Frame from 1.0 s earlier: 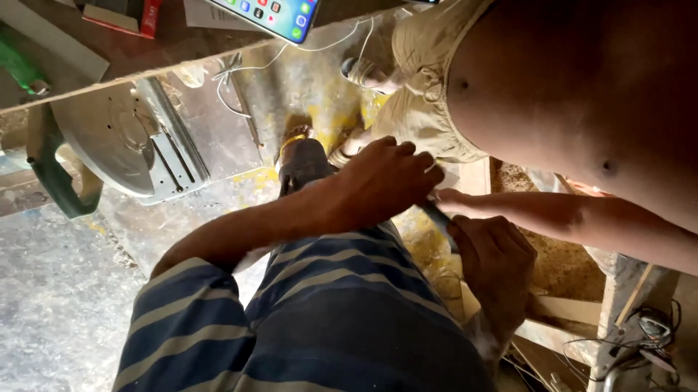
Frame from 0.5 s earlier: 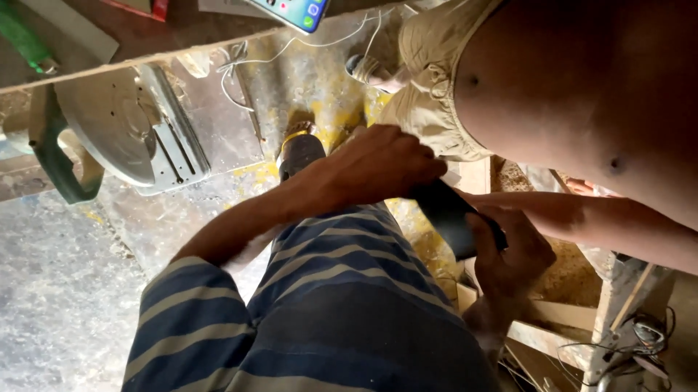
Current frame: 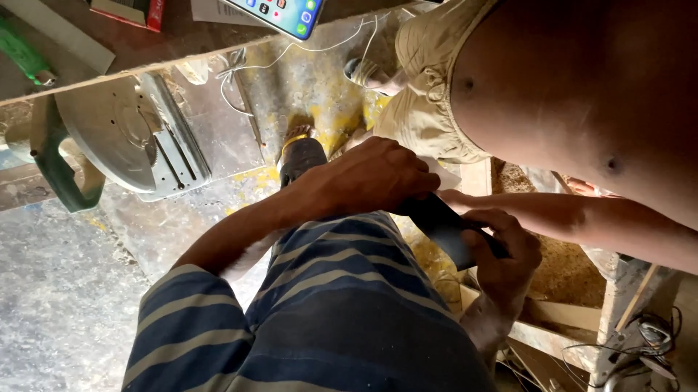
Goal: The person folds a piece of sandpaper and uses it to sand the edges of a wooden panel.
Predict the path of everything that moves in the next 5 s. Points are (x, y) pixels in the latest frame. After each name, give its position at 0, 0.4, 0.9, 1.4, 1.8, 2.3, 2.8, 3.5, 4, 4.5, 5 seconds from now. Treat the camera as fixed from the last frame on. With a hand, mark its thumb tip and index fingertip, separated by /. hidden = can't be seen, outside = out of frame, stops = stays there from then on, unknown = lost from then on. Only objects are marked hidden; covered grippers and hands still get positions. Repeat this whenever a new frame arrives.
black sandpaper sheet: (432, 216) (426, 214) (431, 217) (407, 201) (409, 200) (407, 193) (406, 192) (400, 190) (401, 189) (400, 188) (419, 192)
left hand: (424, 196)/(415, 192) (420, 195)/(413, 191) (433, 194)/(428, 179) (355, 66)/outside (356, 58)/outside (359, 67)/outside (357, 67)/(387, 1) (364, 90)/(395, 31) (367, 84)/(394, 26) (367, 81)/(393, 22) (368, 169)/(382, 149)
right hand: (462, 228)/(470, 219) (459, 225)/(465, 217) (467, 218)/(457, 210) (455, 223)/(450, 208) (459, 224)/(453, 209) (450, 217)/(443, 197) (446, 220)/(443, 201) (440, 217)/(435, 196) (437, 217)/(433, 197) (437, 216)/(432, 197) (461, 205)/(456, 198)

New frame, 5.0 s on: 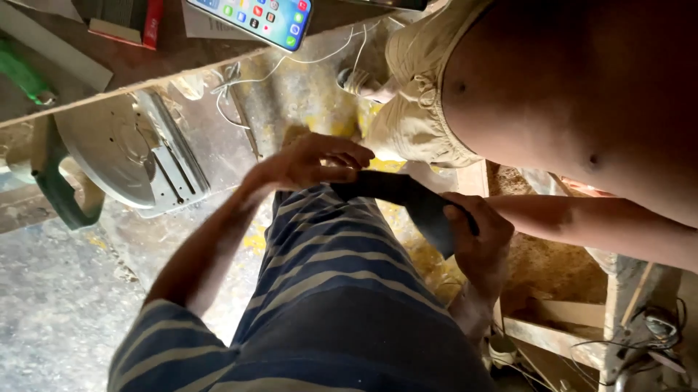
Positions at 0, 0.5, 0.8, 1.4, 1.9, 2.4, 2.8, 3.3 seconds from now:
black sandpaper sheet: (408, 194) (394, 190) (369, 215) (375, 335) (336, 387) (314, 348) (337, 386) outside
left hand: (357, 174)/(370, 154) (372, 166)/(381, 162) (358, 175)/(363, 174) (386, 297)/(375, 294) (356, 345)/(342, 339) (342, 310)/(327, 311) (364, 371)/(351, 360) outside
right hand: (449, 204)/(444, 198) (418, 205)/(436, 180) (383, 226)/(396, 229) (401, 346)/(403, 342) outside (339, 374)/(347, 368) outside outside

